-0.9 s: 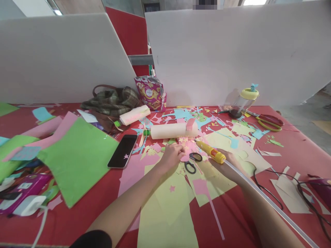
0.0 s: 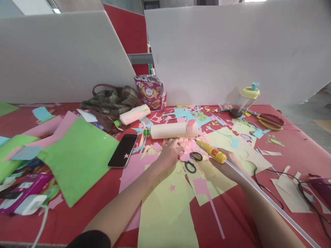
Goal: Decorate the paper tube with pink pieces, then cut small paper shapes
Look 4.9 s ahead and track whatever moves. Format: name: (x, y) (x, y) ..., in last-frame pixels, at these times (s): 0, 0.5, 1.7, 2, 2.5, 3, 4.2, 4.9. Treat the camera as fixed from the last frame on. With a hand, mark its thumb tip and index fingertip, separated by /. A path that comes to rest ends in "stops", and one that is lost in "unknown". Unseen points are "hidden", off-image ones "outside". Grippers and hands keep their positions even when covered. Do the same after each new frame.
yellow hot glue gun: (214, 153) (209, 159) (201, 162) (201, 162) (203, 162) (210, 157) stops
left hand: (175, 153)/(183, 153) (143, 151)/(148, 149) (148, 154)/(149, 155) (149, 155)/(150, 153) (149, 155)/(150, 156) (149, 155)/(148, 157) (178, 156)/(179, 160) (174, 161)/(181, 161)
right hand: (213, 159)/(215, 160) (211, 166)/(215, 168) (206, 167)/(207, 169) (206, 167)/(207, 169) (208, 168)/(209, 171) (210, 164)/(212, 165) (211, 163)/(215, 166) (213, 162)/(216, 166)

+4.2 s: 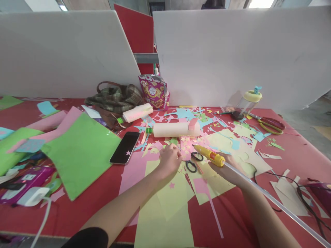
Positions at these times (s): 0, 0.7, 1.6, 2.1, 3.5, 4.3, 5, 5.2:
left hand: (180, 156)/(180, 160) (175, 160)/(183, 160) (152, 150)/(153, 150) (153, 150)/(152, 150) (153, 150)/(151, 152) (178, 153)/(179, 155) (189, 156)/(189, 157) (188, 157)/(189, 158)
right hand: (212, 163)/(216, 166) (214, 163)/(217, 166) (213, 165)/(216, 168) (213, 168)/(214, 170) (216, 170)/(218, 172) (215, 167)/(221, 170) stops

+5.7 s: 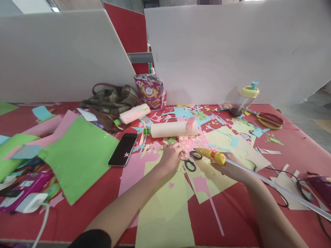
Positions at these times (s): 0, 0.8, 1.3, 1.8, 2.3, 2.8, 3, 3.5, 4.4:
yellow hot glue gun: (214, 156) (213, 156) (220, 149) (225, 144) (221, 139) stops
left hand: (181, 153)/(185, 156) (168, 156)/(172, 156) (176, 159)/(178, 158) (177, 157)/(178, 159) (156, 153)/(157, 155) (143, 159)/(143, 163) (142, 160)/(143, 164) (141, 154)/(144, 156) (143, 159)/(144, 162)

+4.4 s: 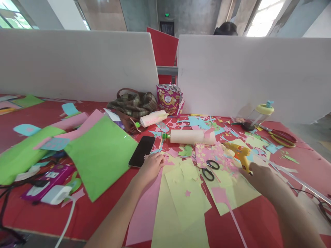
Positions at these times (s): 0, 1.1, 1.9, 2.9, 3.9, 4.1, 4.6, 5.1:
yellow hot glue gun: (241, 152) (252, 136) (233, 136) (227, 134) (234, 132) stops
left hand: (163, 162)/(163, 166) (191, 143)/(187, 145) (207, 130)/(206, 132) (207, 131)/(206, 133) (211, 131)/(208, 131) (209, 128)/(207, 129) (203, 133)/(201, 133) (207, 134)/(207, 135)
right hand: (238, 168)/(248, 175) (247, 146)/(252, 151) (240, 142)/(238, 144) (233, 139)/(230, 141) (241, 138)/(242, 141) (241, 138)/(242, 140) (242, 138)/(242, 139) (242, 138)/(240, 137)

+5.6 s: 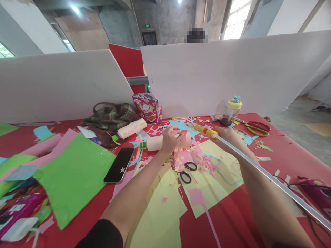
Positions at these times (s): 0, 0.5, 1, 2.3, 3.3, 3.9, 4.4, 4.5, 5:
yellow hot glue gun: (206, 131) (207, 131) (207, 131) (208, 131) (202, 142) (200, 144) (212, 130) (211, 127) hidden
left hand: (182, 135)/(182, 137) (183, 134)/(182, 137) (183, 133)/(182, 136) (179, 137)/(180, 133) (147, 170)/(146, 170) (147, 169)/(146, 171) (152, 154)/(151, 156) (155, 156)/(153, 156) (158, 144)/(160, 143)
right hand: (211, 137)/(212, 136) (211, 136)/(212, 136) (211, 136)/(212, 135) (212, 137)/(213, 136) (208, 146)/(209, 148) (207, 149)/(205, 149) (214, 140)/(214, 137) (210, 137)/(211, 135) unknown

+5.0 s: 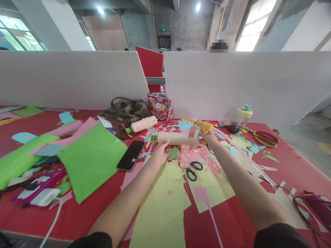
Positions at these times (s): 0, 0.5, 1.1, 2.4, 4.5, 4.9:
yellow hot glue gun: hidden hidden (217, 141) (215, 150) stops
cream paper tube with green cap and pink pieces: (176, 138) (178, 138) (180, 142) (189, 112) (177, 129) (177, 130)
left hand: (168, 141)/(170, 140) (171, 138)/(172, 137) (166, 139)/(163, 140) (154, 122)/(151, 122) (169, 140)/(168, 141) (168, 139)/(166, 141)

